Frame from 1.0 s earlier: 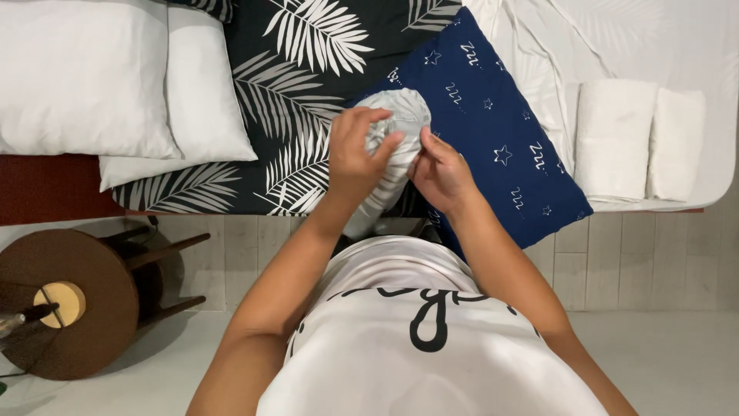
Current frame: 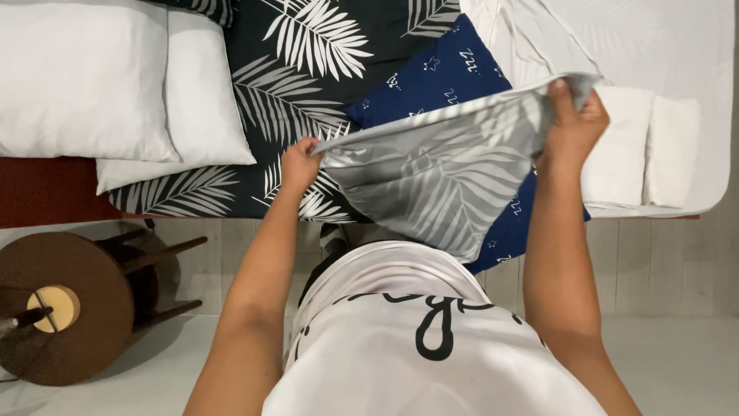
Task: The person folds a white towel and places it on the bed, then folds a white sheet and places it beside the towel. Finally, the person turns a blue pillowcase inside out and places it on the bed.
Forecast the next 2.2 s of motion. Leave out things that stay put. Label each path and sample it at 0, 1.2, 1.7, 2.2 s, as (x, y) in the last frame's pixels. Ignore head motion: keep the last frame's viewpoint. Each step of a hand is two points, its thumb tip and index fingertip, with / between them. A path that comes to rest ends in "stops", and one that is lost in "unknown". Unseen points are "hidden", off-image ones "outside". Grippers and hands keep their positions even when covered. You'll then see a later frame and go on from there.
gray leaf-patterned pillowcase: (445, 168) (412, 190) (401, 187) (407, 192)
left hand: (323, 152)/(320, 146) (393, 139)/(398, 143) (398, 134)/(393, 135) (403, 136)/(402, 125)
right hand: (556, 83)/(557, 84) (425, 147)/(413, 146) (414, 158)/(402, 157) (440, 142)/(414, 142)

